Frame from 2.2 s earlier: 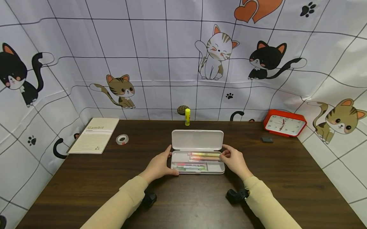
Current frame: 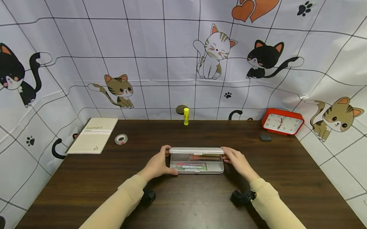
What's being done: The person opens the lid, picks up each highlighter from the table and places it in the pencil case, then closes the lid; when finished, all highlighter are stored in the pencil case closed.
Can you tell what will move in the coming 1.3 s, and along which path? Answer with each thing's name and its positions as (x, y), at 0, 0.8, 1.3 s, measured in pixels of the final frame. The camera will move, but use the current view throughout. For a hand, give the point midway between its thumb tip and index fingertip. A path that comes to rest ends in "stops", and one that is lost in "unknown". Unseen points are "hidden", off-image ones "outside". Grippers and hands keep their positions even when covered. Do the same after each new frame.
right hand: (220, 148) (218, 156) (217, 158)

